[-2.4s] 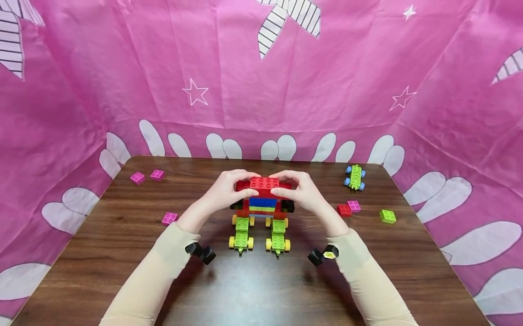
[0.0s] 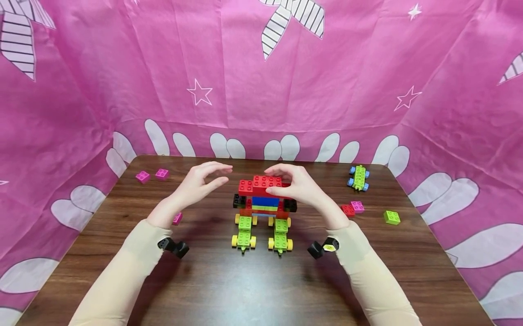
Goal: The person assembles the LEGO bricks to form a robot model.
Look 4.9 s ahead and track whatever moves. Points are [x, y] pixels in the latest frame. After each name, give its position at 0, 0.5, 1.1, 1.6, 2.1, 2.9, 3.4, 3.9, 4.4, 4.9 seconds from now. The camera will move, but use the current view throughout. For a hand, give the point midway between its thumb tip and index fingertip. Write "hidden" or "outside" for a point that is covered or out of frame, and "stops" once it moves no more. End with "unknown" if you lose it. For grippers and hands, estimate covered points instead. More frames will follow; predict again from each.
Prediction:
pink 2x2 brick: [178, 218] [178, 218] [178, 218] [178, 218] [175, 217] [182, 208] [197, 194] [215, 179] [230, 176] [236, 181]
left hand: [233, 175] [205, 183] [184, 203] [180, 214] [179, 220] [187, 210] [204, 196] [223, 180] [238, 178] [244, 183]
right hand: [271, 182] [269, 185] [269, 185] [269, 185] [269, 185] [269, 185] [265, 184] [259, 184] stops

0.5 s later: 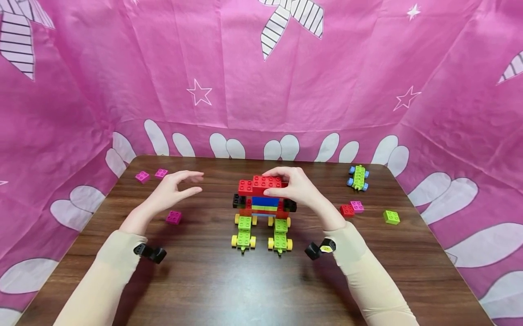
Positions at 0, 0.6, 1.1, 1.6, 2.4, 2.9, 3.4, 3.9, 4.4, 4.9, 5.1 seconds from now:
pink 2x2 brick: [174, 217] [174, 217] [174, 217] [174, 217] [182, 208] [197, 194] [214, 178] [229, 176] [235, 181] stops
left hand: [204, 183] [184, 203] [180, 215] [179, 220] [187, 210] [203, 196] [222, 180] [238, 178] [243, 183] stops
right hand: [268, 185] [269, 185] [268, 185] [269, 185] [268, 185] [265, 184] [258, 184] stops

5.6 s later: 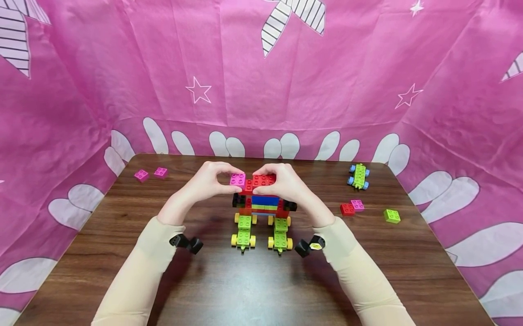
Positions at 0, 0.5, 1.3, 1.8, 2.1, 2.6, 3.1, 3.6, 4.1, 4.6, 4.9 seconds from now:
left hand: [246, 183] [247, 184] [246, 184] [246, 184] [245, 184] [227, 175] [186, 166] [158, 171] [145, 174] stops
right hand: [258, 184] [257, 184] [257, 184] [257, 184] [258, 185] [257, 185] [249, 181] [246, 184] stops

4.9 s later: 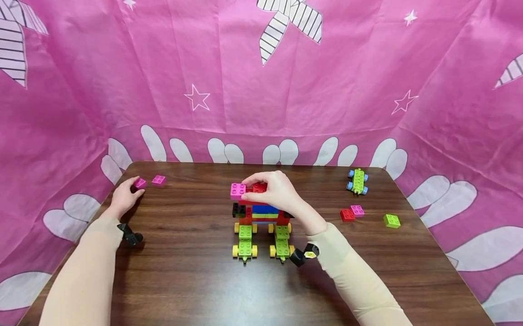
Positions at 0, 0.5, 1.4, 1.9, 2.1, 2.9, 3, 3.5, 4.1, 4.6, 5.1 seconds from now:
pink 2x2 brick: [140, 183] [138, 187] [145, 182] [170, 170] [185, 167] [227, 177] [229, 180] [234, 187] stops
left hand: [142, 184] [142, 187] [148, 181] [175, 169] [190, 166] [231, 177] [234, 180] [237, 187] stops

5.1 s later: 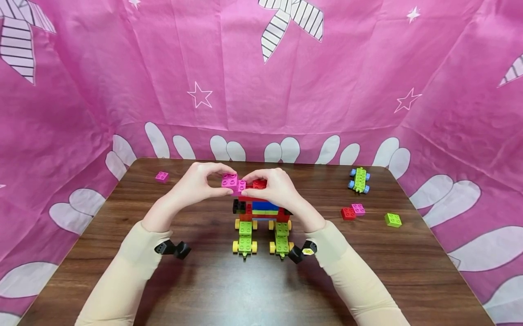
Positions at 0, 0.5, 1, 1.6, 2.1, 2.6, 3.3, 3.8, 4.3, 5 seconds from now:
left hand: [237, 184] [238, 183] [237, 182] [237, 183] [238, 184] [237, 184] [238, 184] [238, 183] [238, 183] [226, 176]
right hand: [246, 187] [246, 186] [246, 185] [247, 185] [246, 186] [247, 186] [247, 186] [246, 186] [246, 186] [258, 183]

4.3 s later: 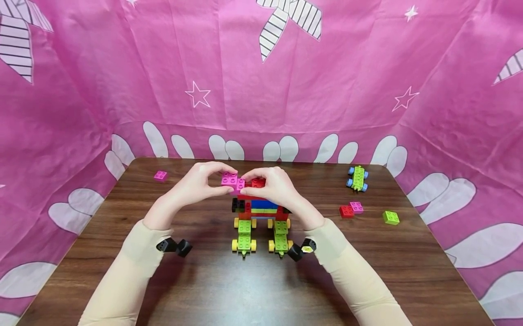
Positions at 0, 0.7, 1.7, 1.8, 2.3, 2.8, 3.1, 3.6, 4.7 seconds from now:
left hand: [238, 183] [225, 176] [169, 167] [166, 168] [163, 175] [165, 176] [166, 177] [165, 178] [163, 182]
right hand: [246, 186] [258, 182] [275, 188] stops

